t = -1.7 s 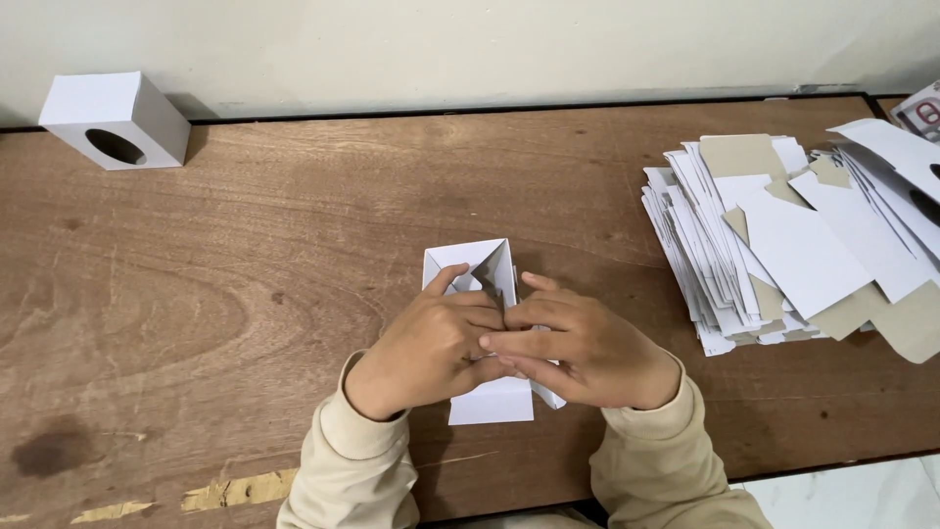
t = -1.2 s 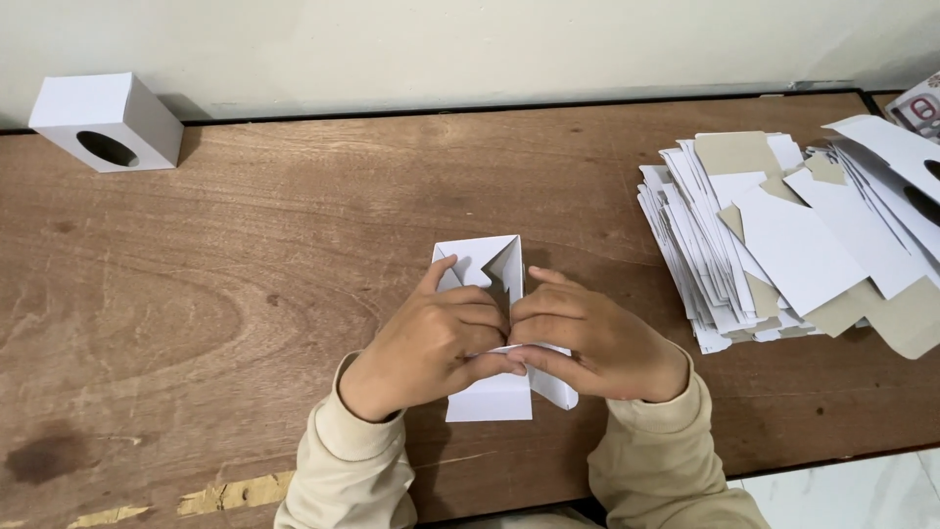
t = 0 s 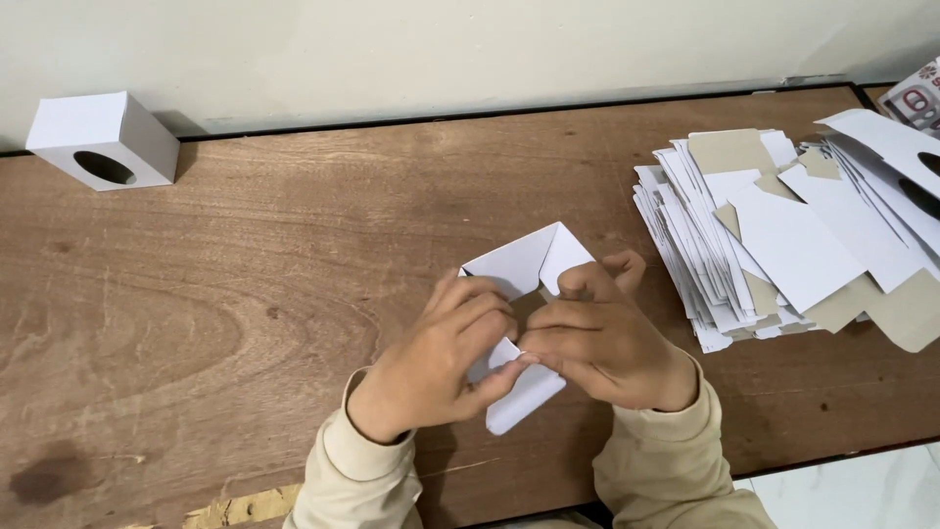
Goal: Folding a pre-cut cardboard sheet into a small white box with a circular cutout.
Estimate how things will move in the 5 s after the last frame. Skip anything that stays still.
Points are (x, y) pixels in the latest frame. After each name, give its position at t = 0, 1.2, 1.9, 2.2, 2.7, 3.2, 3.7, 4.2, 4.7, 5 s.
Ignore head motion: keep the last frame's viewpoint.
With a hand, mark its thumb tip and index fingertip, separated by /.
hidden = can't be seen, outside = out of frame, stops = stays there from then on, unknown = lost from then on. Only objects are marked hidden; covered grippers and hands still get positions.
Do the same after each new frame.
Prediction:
white cardboard box with round cutout: (526, 312) (513, 334) (497, 299) (527, 347) (513, 384) (511, 307) (522, 335) (489, 315) (505, 295) (538, 270)
left hand: (525, 358)/(511, 344) (485, 344)/(496, 318) (500, 360)/(472, 359) (508, 371)/(504, 369) (499, 328)/(511, 330) (523, 400)/(484, 403) (517, 414)/(463, 414) (425, 249)/(406, 288) (398, 227)/(422, 255) (459, 258)/(437, 209)
right hand: (537, 344)/(529, 354) (573, 336)/(575, 336) (547, 354)/(559, 345) (597, 397)/(562, 353) (595, 363)/(587, 363) (562, 358)/(576, 335) (598, 394)/(604, 364) (563, 334)/(559, 263) (572, 284)/(574, 278) (627, 230)/(626, 238)

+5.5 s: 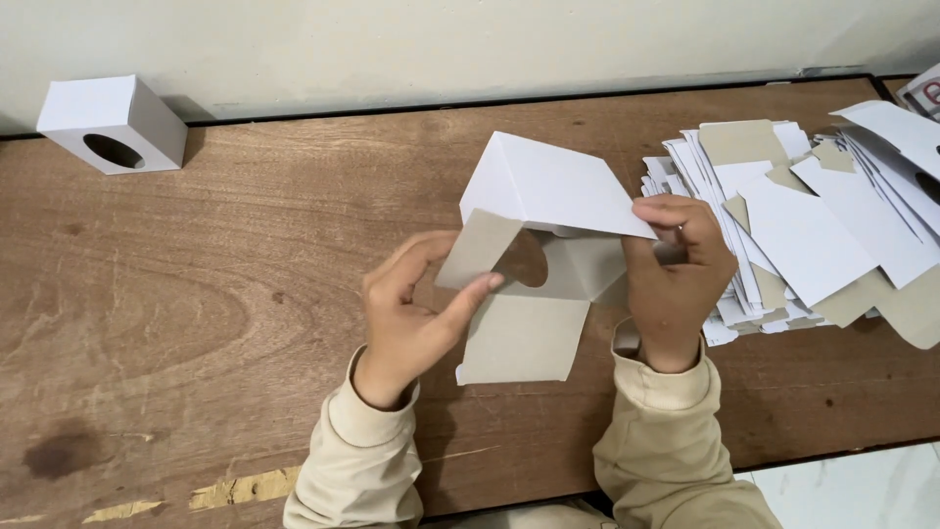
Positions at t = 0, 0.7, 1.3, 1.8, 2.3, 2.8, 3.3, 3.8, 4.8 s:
white cardboard box with round cutout: (540, 235) (527, 286) (533, 249) (532, 231) (509, 203) (508, 227) (524, 244) (521, 258) (526, 272)
left hand: (498, 279)/(472, 244) (516, 304)/(534, 304) (514, 307)/(480, 234) (494, 274)/(493, 233) (491, 268)/(502, 235) (516, 294)/(532, 264) (478, 266)/(496, 260) (483, 317)/(497, 279) (508, 265)/(500, 281)
right hand: (628, 211)/(637, 214) (572, 264)/(553, 248) (569, 259)/(547, 254) (568, 268)/(542, 248) (550, 247)/(548, 218) (552, 246)/(545, 222) (530, 254)/(547, 262) (530, 258)/(543, 276) (553, 260)/(567, 283)

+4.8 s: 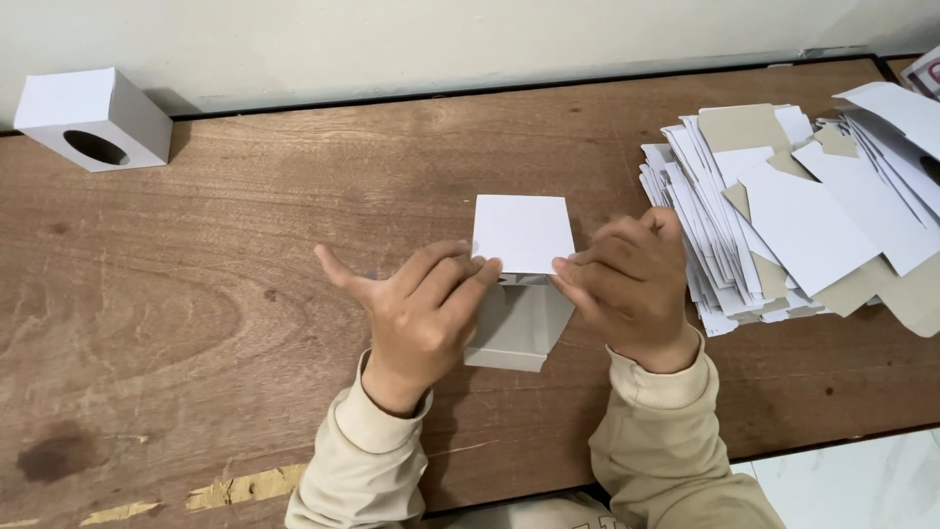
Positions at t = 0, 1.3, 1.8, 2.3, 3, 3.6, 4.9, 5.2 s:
white cardboard box with round cutout: (521, 267) (524, 274) (522, 245) (596, 282) (628, 261) (627, 336) (503, 263) (509, 307)
left hand: (503, 261)/(495, 278) (507, 281)/(509, 282) (476, 288)/(477, 290) (511, 375)/(488, 351) (490, 420)/(507, 391) (397, 523)/(500, 526) (485, 319)/(468, 243) (525, 366)/(506, 217)
right hand: (550, 255)/(564, 279) (552, 292)/(543, 288) (557, 309)/(567, 251) (685, 401)/(709, 205) (578, 240)/(637, 165) (524, 302)/(536, 194) (574, 268)/(580, 256) (553, 289)/(529, 298)

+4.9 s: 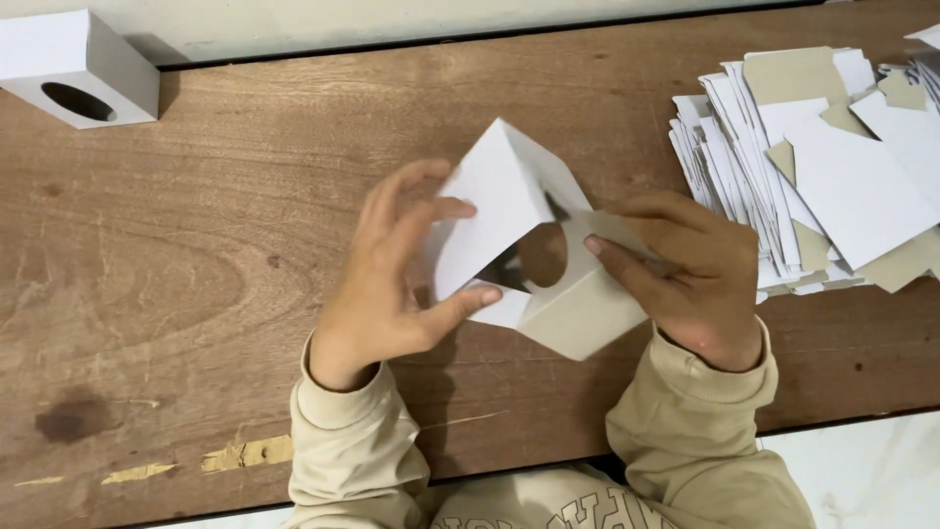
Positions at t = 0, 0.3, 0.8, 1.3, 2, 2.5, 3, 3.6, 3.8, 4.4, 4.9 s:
white cardboard box with round cutout: (514, 235) (520, 285) (516, 275) (529, 260) (528, 274) (518, 279) (519, 243) (510, 225) (540, 229) (520, 233) (549, 223)
left hand: (493, 297)/(474, 213) (536, 349)/(518, 183) (509, 287)/(506, 208) (521, 277)/(537, 264) (515, 237)/(496, 251) (515, 244)/(499, 252) (497, 220)/(489, 236) (507, 217)/(495, 232) (502, 217)/(490, 248) (520, 218)/(511, 242) (484, 241)/(491, 264)
right hand: (594, 241)/(601, 228) (570, 265)/(542, 275) (539, 320)/(538, 283) (581, 263)/(565, 249) (569, 249)/(568, 250) (537, 241)/(548, 259) (556, 212)/(578, 238) (546, 213)/(568, 245) (563, 199)/(589, 247) (532, 221)/(543, 224) (570, 196)/(597, 227)

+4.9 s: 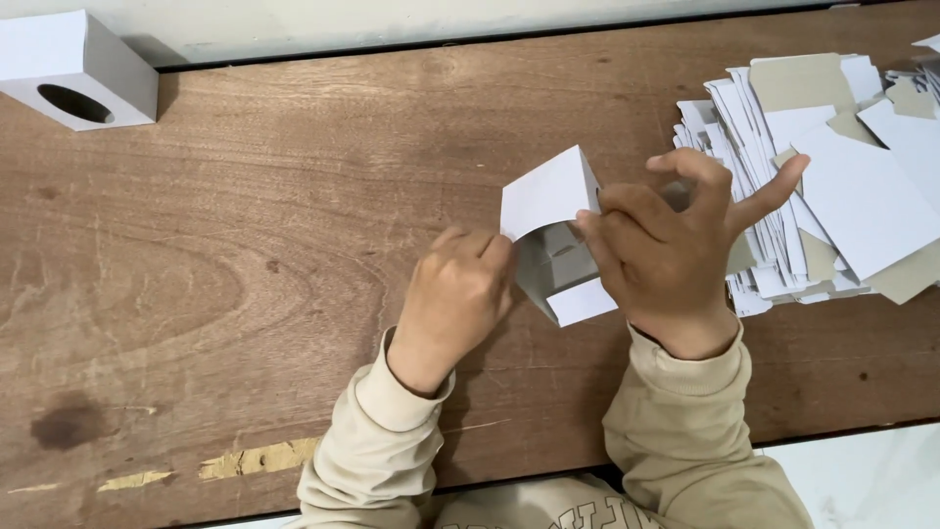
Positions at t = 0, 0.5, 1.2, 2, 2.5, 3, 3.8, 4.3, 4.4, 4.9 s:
white cardboard box with round cutout: (555, 232) (570, 142) (552, 309) (531, 366) (542, 324) (516, 314) (477, 304) (470, 336) (463, 307) (517, 363)
left hand: (489, 250)/(495, 273) (481, 223)/(470, 255) (521, 352)/(524, 351) (485, 332)/(527, 349) (490, 329)/(517, 284) (505, 263)/(519, 257) (514, 294)/(494, 296) (447, 294)/(406, 320) (404, 301)/(348, 334) (528, 311)/(479, 320)
right hand: (577, 207)/(603, 237) (658, 169)/(728, 113) (670, 382)/(610, 343) (647, 331)/(641, 327) (632, 274)/(578, 282) (591, 277)/(566, 249) (532, 286)/(515, 277) (583, 267)/(565, 269) (603, 242)/(606, 248) (531, 300)/(529, 297)

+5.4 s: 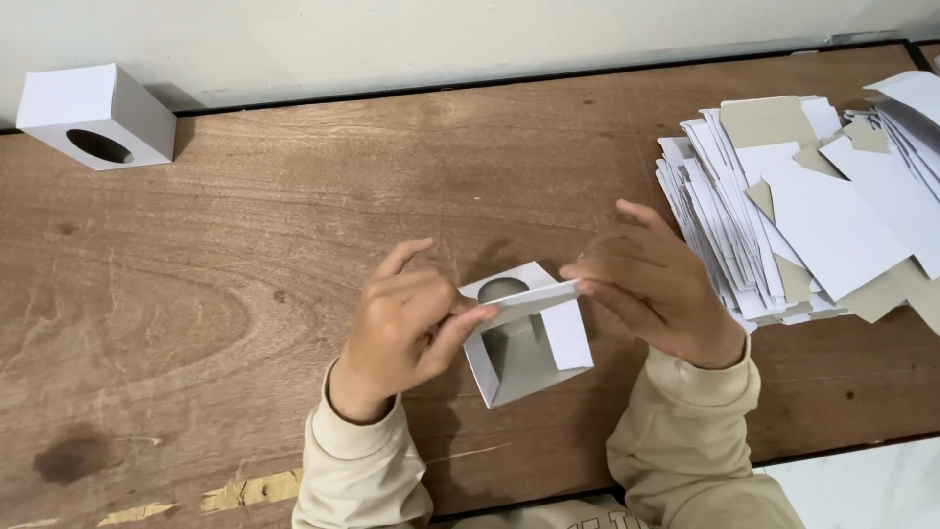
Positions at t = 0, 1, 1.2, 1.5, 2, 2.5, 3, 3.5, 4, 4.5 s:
white cardboard box with round cutout: (523, 332) (517, 314) (515, 312) (507, 300) (529, 316) (551, 312) (518, 291) (513, 302) (516, 277) (510, 252)
left hand: (492, 314)/(450, 334) (482, 365)/(463, 219) (475, 368)/(456, 218) (474, 363)/(442, 223) (460, 353)/(431, 270) (488, 356)/(474, 279) (507, 344)/(481, 276) (504, 353)/(485, 296) (512, 313)/(503, 285) (492, 287)/(524, 261)
right hand: (586, 286)/(567, 274) (597, 337)/(587, 288) (613, 356)/(572, 300) (587, 338)/(550, 332) (585, 343)/(577, 204) (589, 356)/(571, 211) (574, 352)/(568, 210) (591, 360)/(567, 251) (566, 294)/(557, 251) (558, 262)/(556, 269)

